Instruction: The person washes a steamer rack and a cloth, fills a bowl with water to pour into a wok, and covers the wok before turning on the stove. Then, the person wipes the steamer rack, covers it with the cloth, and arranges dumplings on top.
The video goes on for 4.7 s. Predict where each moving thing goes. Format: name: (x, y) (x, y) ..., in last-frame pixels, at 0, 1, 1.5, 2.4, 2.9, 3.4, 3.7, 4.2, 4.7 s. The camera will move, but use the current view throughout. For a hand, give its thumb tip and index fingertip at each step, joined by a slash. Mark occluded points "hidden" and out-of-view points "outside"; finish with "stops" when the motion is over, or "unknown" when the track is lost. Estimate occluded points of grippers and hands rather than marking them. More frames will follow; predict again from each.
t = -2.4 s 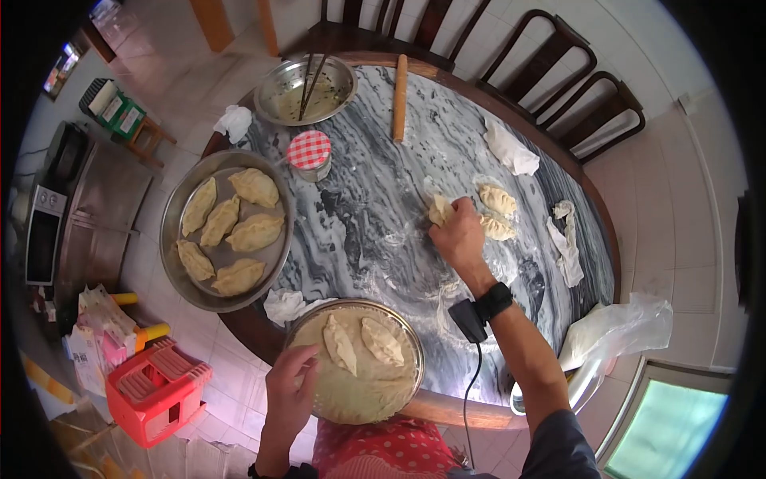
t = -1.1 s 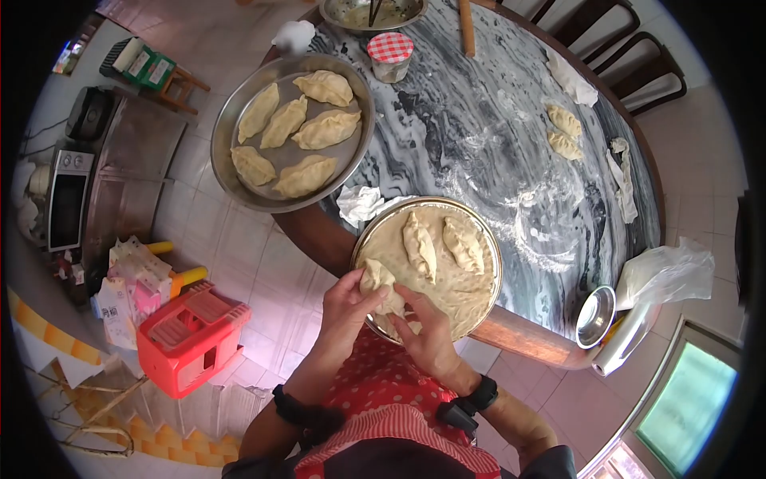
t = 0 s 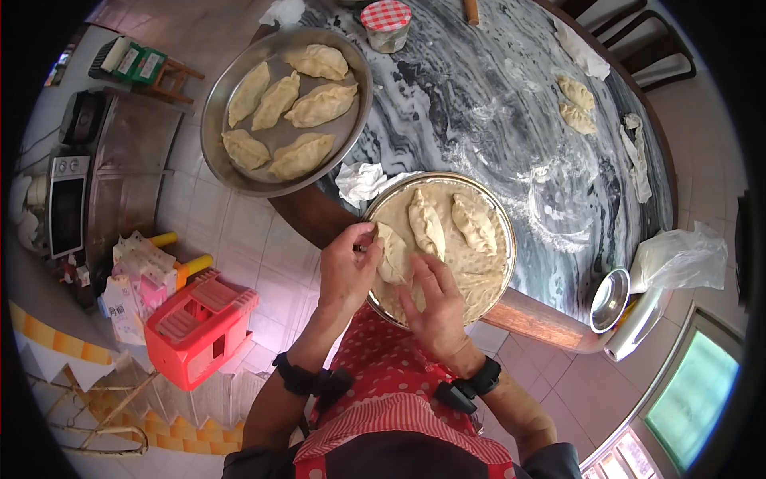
pleated dumpling: (576, 91) (576, 91) (576, 91) (576, 91) (573, 88) (622, 97) (573, 214) (423, 359) (430, 336)
left hand: (381, 243)/(373, 227) (378, 239)/(377, 229) (378, 232)/(375, 231) (326, 256)/(328, 255) (366, 268)/(365, 264) (426, 234)/(426, 229) (547, 236)/(533, 208) (405, 342)/(416, 333) (410, 336)/(414, 320)
right hand: (407, 288)/(416, 258) (411, 296)/(412, 284) (411, 295)/(416, 287) (606, 108)/(607, 91) (575, 101)/(575, 80) (629, 88)/(617, 85) (594, 199)/(561, 196) (433, 381)/(439, 341) (445, 353)/(441, 326)

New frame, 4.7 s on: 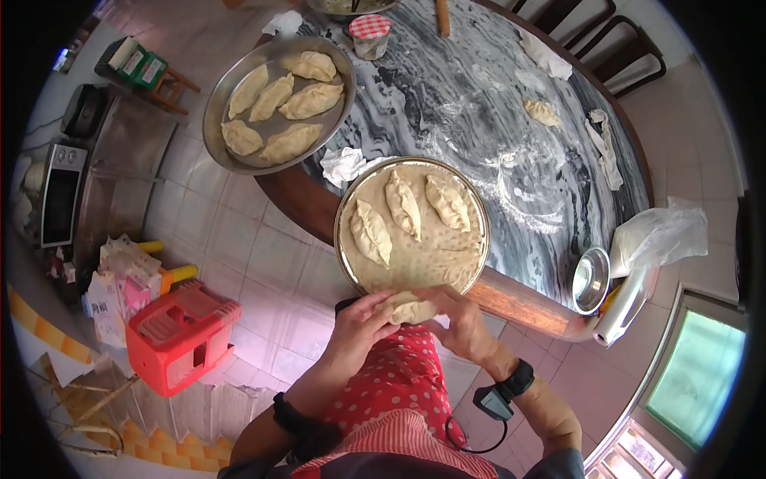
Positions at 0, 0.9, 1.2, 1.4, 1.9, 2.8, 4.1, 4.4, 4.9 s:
pleated dumpling: (409, 309) (413, 273) stops
pleated dumpling: (542, 113) (542, 113) (542, 113) (542, 113) (542, 113) (542, 113) (537, 116) (566, 125) (507, 243)
left hand: (389, 305)/(393, 295) (395, 294)/(384, 271) (411, 294)/(412, 270) (412, 297)/(418, 274) (365, 277)/(361, 258) (343, 283)/(345, 267) (487, 177)/(478, 167) (520, 178)/(509, 167) (502, 217)/(514, 206)
right hand: (426, 323)/(419, 292) (448, 275)/(432, 251) (446, 280)/(432, 262) (445, 282)/(432, 262) (502, 284)/(503, 278) (485, 306)/(482, 290) (542, 124)/(543, 106) (565, 116)/(571, 113) (549, 228)/(546, 206)

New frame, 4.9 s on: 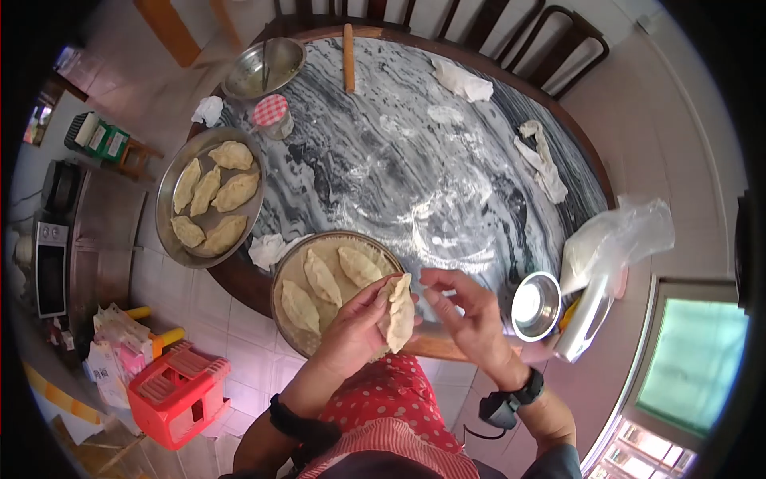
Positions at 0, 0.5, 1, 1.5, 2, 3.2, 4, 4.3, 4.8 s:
pleated dumpling: (399, 313) (375, 398) (379, 405) (394, 351) (396, 334) (394, 331) stops
left hand: (379, 297)/(401, 276) (366, 376)/(394, 359) (378, 377)/(396, 373) (375, 342)/(392, 324) (367, 325)/(395, 307) (375, 324)/(397, 300) (367, 310)/(397, 299) (357, 312)/(387, 298) (367, 320)/(384, 299)
right hand: (428, 299)/(426, 276) (399, 382)/(389, 364) (403, 400)/(388, 385) (415, 377)/(425, 348) (408, 370)/(418, 358) (396, 335)/(404, 333) (406, 334)/(408, 320) (391, 358)/(404, 337) (392, 361)/(406, 346)

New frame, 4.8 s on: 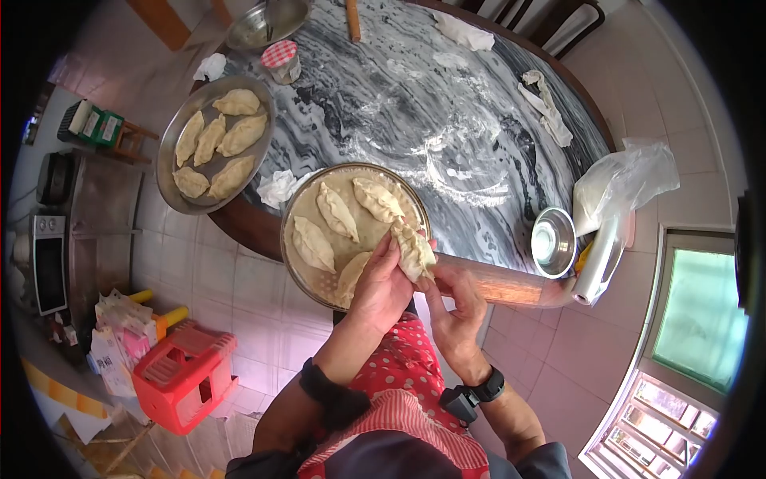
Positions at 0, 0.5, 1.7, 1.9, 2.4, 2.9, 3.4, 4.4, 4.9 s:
left hand: (392, 238)/(406, 219) (397, 256)/(403, 245) (392, 259)/(391, 239) (400, 270)/(392, 238) (408, 279)/(401, 239) (358, 294)/(347, 266) (353, 298)/(340, 274) (295, 246)/(289, 227) (291, 247)/(290, 226)
right hand: (420, 284)/(435, 265) (407, 287)/(422, 259) (407, 267)/(415, 249) (426, 272)/(432, 255) (420, 239)/(416, 229) (403, 255)/(397, 238) (380, 262)/(369, 253) (326, 270)/(315, 224) (319, 270)/(322, 231)

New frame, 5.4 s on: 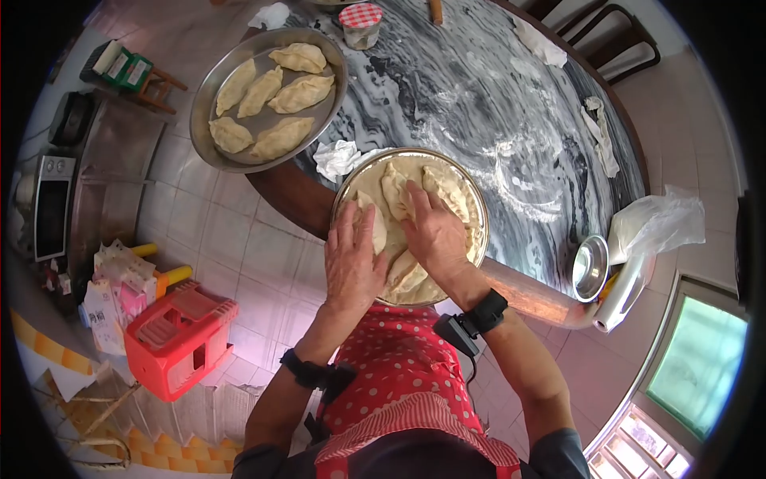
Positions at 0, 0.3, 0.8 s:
left hand: (385, 255)/(370, 207) (324, 259)/(302, 234) (355, 270)/(360, 257)
right hand: (411, 222)/(413, 186) (497, 226)/(515, 199) (500, 242)/(510, 229)

